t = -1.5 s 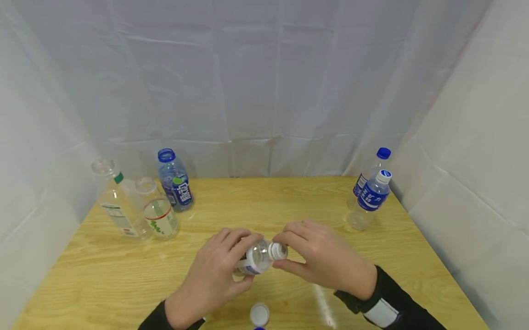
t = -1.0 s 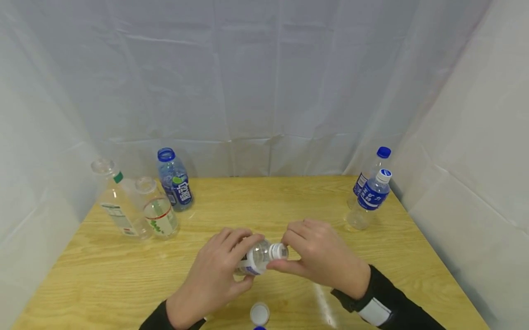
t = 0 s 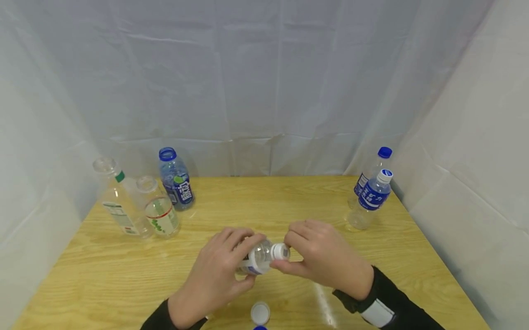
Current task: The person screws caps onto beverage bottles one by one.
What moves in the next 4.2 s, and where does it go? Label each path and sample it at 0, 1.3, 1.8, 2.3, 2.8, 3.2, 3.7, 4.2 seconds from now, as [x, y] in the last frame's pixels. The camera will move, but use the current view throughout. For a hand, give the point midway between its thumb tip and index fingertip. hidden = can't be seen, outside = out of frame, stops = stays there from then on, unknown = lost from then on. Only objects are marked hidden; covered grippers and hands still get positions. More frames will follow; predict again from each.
clear water bottle with white label: [255, 258] [255, 261] [257, 262] [258, 262] [266, 252] [291, 233] [348, 218] [346, 197]
small white bottle cap: [282, 251] [282, 252] [284, 254] [286, 252] [290, 238] [320, 211] [363, 190] [360, 172]
left hand: [255, 255] [256, 255] [256, 256] [258, 255] [265, 247] [261, 242] [253, 240] [253, 242]
right hand: [273, 255] [268, 254] [273, 254] [272, 253] [277, 236] [304, 209] [346, 189] [347, 172]

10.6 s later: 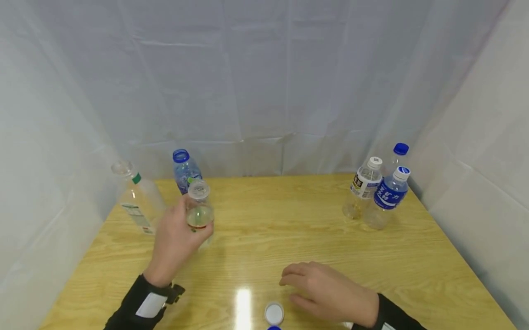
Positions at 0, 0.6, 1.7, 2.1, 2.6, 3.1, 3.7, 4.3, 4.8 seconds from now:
clear bottle with red-trimmed green-lettered label: [199, 216] [222, 231] [240, 256] [242, 257] [246, 259] [245, 260] [246, 263] [248, 264] [250, 266]
wide white bottle cap: [274, 313] [274, 313] [274, 313] [274, 315] [274, 317] [283, 304] [299, 251] [285, 242] [282, 251]
left hand: [199, 209] [223, 225] [245, 249] [245, 250] [246, 250] [245, 252] [248, 255] [249, 257] [254, 259]
right hand: [278, 287] [275, 290] [264, 304] [263, 306] [264, 314] [272, 301] [287, 251] [284, 249] [270, 250]

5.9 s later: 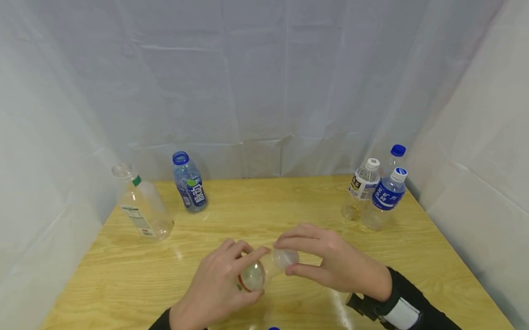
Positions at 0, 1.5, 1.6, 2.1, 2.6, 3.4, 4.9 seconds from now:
clear bottle with red-trimmed green-lettered label: [255, 273] [259, 279] [258, 278] [256, 278] [259, 278] [264, 273] [317, 233]
wide white bottle cap: [287, 259] [293, 266] [291, 262] [290, 264] [292, 262] [298, 254] [348, 212]
left hand: [260, 267] [264, 273] [263, 272] [263, 272] [265, 270] [268, 264] [268, 255]
right hand: [274, 257] [280, 264] [279, 258] [281, 263] [280, 261] [288, 252] [331, 211]

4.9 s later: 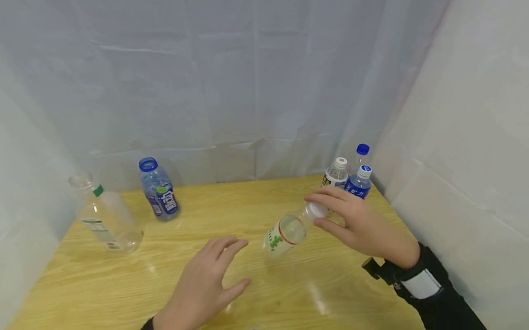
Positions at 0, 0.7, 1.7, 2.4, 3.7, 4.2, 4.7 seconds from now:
clear bottle with red-trimmed green-lettered label: [289, 232] [333, 211] [334, 209] stops
wide white bottle cap: [317, 210] [345, 189] [345, 182] hidden [345, 181] stops
left hand: [243, 258] [238, 258] [236, 257] [236, 258] [236, 261] [197, 245] [110, 217]
right hand: [302, 210] [333, 187] [330, 181] [323, 183] [266, 249] [263, 256] [264, 260]

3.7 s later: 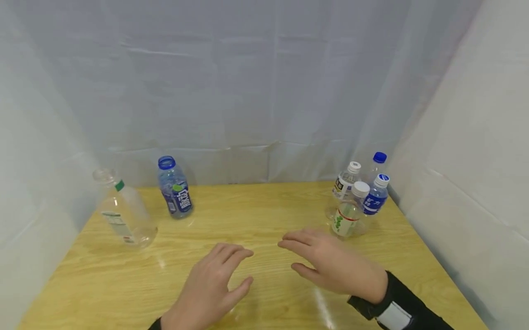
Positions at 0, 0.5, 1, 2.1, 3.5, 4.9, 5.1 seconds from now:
large clear bottle with green neck tag: [126, 211] [126, 211] [126, 211] [125, 210] [170, 204] [227, 249] [229, 249]
left hand: [248, 263] [210, 244] [130, 212] [118, 208] [165, 210] [220, 248] [221, 248]
right hand: [278, 253] [274, 260] [275, 264] [275, 273] [277, 281] [271, 325] [272, 329]

